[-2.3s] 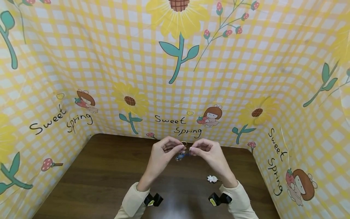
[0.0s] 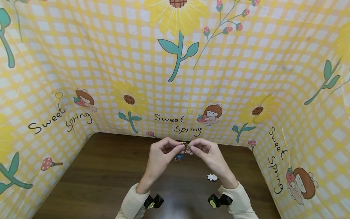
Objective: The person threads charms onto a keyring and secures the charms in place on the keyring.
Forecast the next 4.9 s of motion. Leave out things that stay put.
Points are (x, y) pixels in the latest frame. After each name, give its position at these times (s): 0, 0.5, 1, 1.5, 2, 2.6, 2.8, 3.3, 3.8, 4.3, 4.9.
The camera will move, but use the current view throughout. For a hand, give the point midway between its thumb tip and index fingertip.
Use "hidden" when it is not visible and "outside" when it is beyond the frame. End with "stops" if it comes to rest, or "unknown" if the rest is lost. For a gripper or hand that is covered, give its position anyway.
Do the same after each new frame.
left hand: (177, 146) (176, 145) (177, 146) (178, 148) (178, 150) (179, 150) (179, 149) (177, 150) (178, 151) (178, 153) (180, 153)

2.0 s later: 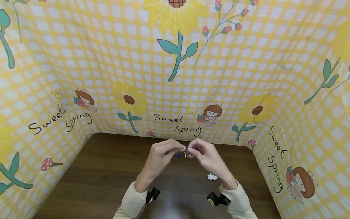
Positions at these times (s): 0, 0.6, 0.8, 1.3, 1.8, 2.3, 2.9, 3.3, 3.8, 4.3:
keyring with blue charm and silver key: (183, 153) (184, 155) (183, 156) (184, 155) (184, 154) (186, 154) (188, 153) (186, 156) (186, 154) (196, 158)
right hand: (182, 150) (181, 151) (183, 150) (182, 148) (185, 150) (186, 151) (188, 149) (187, 151) (185, 147) (192, 148)

